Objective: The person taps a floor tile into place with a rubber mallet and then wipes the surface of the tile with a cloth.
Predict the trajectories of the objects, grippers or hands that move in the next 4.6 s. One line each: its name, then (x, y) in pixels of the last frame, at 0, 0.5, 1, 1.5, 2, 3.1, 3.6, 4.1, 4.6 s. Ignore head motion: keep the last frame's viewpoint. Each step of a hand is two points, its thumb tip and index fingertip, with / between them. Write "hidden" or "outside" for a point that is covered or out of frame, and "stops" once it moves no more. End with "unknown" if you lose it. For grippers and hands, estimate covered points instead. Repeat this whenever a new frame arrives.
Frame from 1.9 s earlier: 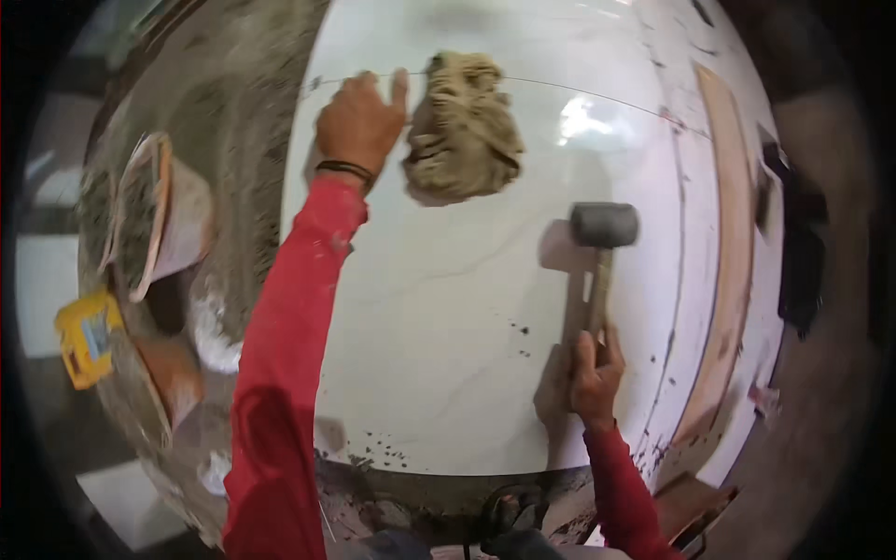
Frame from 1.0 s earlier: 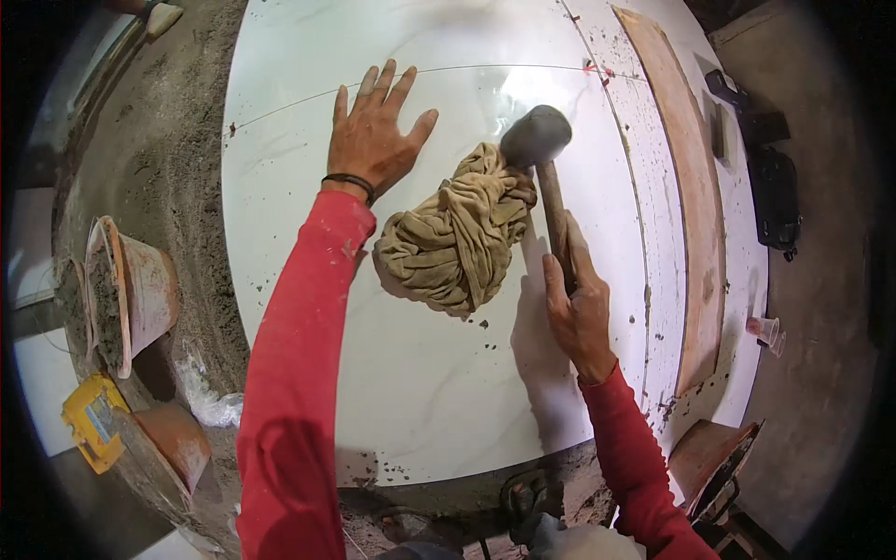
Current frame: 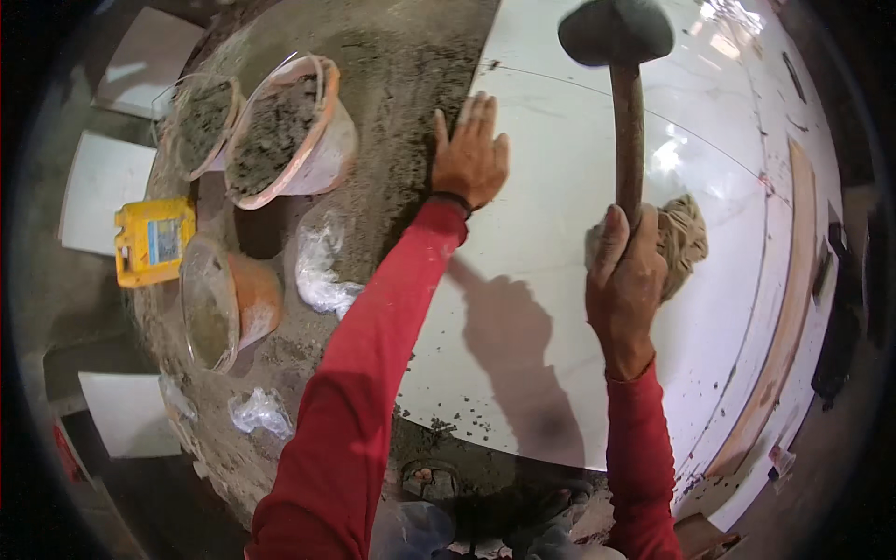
rubber mallet with wooden handle: (627, 112) (584, 186) (577, 371) (551, 404) (545, 420) stops
left hand: (507, 137)/(495, 95) (491, 136)/(486, 100) (481, 281)/(483, 239) (476, 276)/(486, 236) stops
right hand: (605, 215)/(612, 223) (573, 254)/(592, 262) (561, 430)/(589, 416) (547, 434)/(567, 433) (545, 452)/(562, 451) (697, 353)/(732, 370) (721, 343)/(744, 338) (721, 367)/(732, 346) (639, 485)/(649, 475)

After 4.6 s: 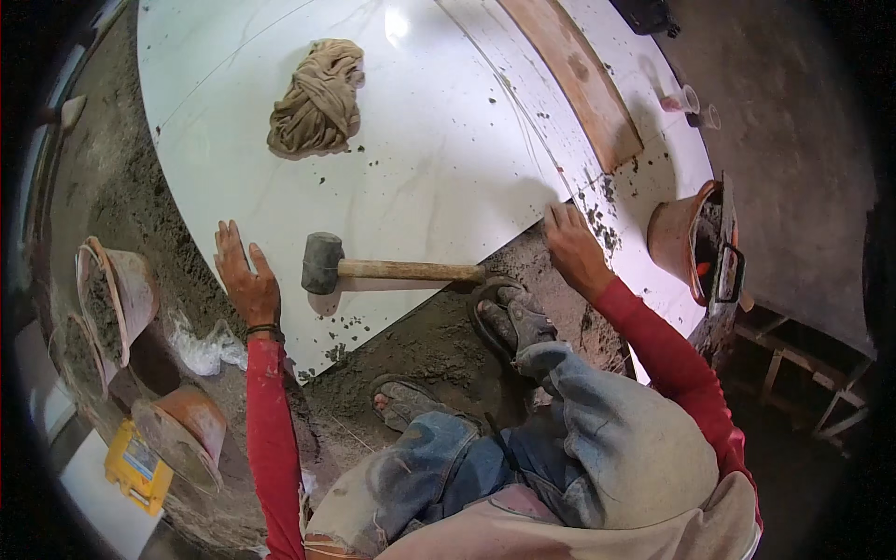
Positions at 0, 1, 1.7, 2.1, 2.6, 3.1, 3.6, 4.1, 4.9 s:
crumpled beige cloth: (318, 99) (318, 99) (318, 99) (414, 99) (463, 58) (436, 25) (438, 17) outside (352, 15)
right hand: (556, 240)/(555, 224) (567, 220)/(568, 191) (363, 172)/(363, 117) (384, 148)/(384, 108) (423, 86)/(447, 57) (404, 55)/(431, 14) (402, 37)/(429, 8) (385, 5)/outside (341, 39)/(352, 4)

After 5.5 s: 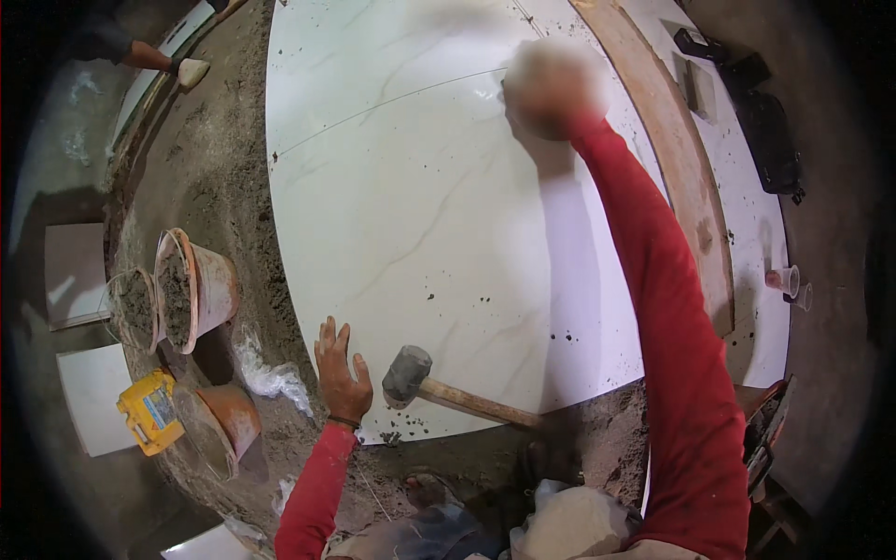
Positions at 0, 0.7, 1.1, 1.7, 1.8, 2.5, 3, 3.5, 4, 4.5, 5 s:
rubber mallet with wooden handle: (449, 395) (449, 395) (449, 395) (449, 395) (449, 395) (449, 395) (449, 395) (449, 395) (456, 393) (229, 437) (268, 475)
crumpled beige cloth: (546, 84) (505, 114) (563, 94) (444, 96) (400, 112) (339, 138) (283, 182) (319, 330) (539, 128) (336, 373) (580, 132)
right hand: (511, 93)/(539, 67) (502, 134)/(510, 103) (529, 113)/(540, 87) (420, 118)/(449, 83) (380, 133)/(402, 96) (310, 178)/(322, 145) (282, 214)/(274, 178) (329, 322)/(336, 299) (517, 147)/(537, 110) (357, 393)/(329, 380) (570, 152)/(580, 121)

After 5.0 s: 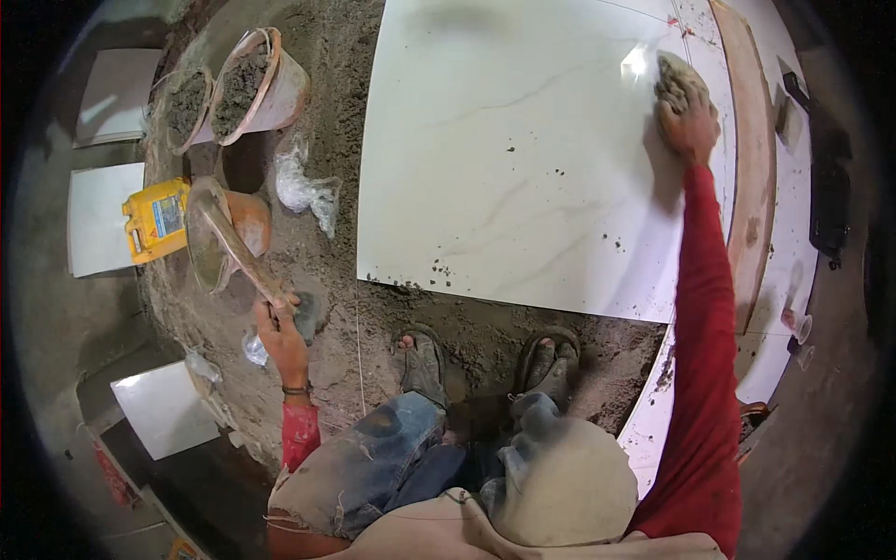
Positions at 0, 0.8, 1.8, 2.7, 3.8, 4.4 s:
rubber mallet with wooden handle: (263, 283) (281, 253) (275, 295) (263, 319) (291, 287) (301, 302)
crumpled beige cloth: (682, 90) (670, 122) (512, 244) (434, 253) (449, 226) (537, 38)
left hand: (279, 296)/(284, 288) (289, 262)/(295, 250) (294, 319)/(296, 309) (278, 335)/(280, 321) (304, 300)/(303, 286) (308, 322)/(316, 325)
right hand: (668, 101)/(684, 82) (658, 154)/(672, 120) (500, 280)/(511, 249) (432, 285)/(426, 262) (464, 255)/(469, 223) (517, 45)/(539, 25)

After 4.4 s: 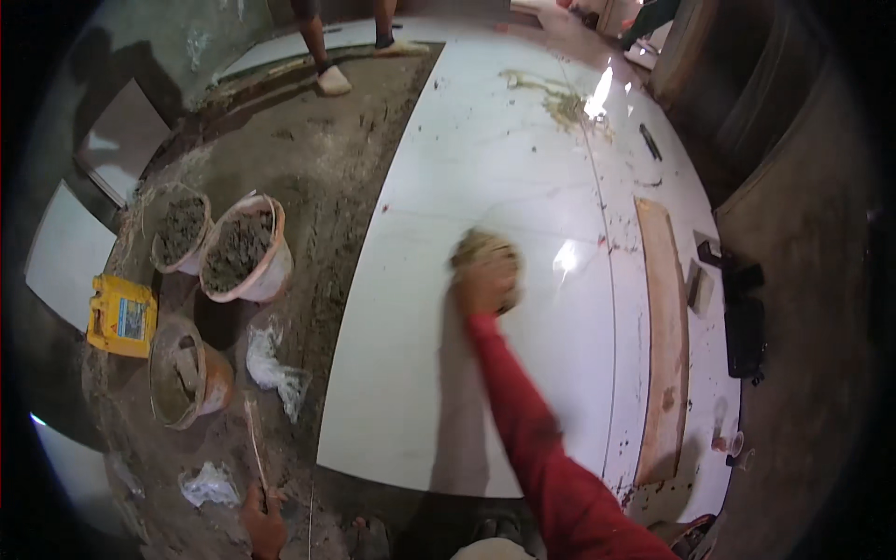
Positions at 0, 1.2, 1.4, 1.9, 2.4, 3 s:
rubber mallet with wooden handle: (260, 469) (424, 336) (439, 340) (446, 343) stops
crumpled beige cloth: (486, 266) (615, 316) (616, 395) (646, 395) (632, 257) (644, 394)
left hand: (266, 489)/(271, 492) (413, 350)/(424, 317) (430, 357)/(439, 321) (457, 402)/(475, 373) (545, 382)/(554, 356) (539, 377)/(544, 354)
right hand: (468, 271)/(489, 254) (606, 322)/(618, 316) (609, 394)/(627, 384) (638, 390)/(645, 395) (616, 258)/(626, 251) (625, 401)/(649, 389)

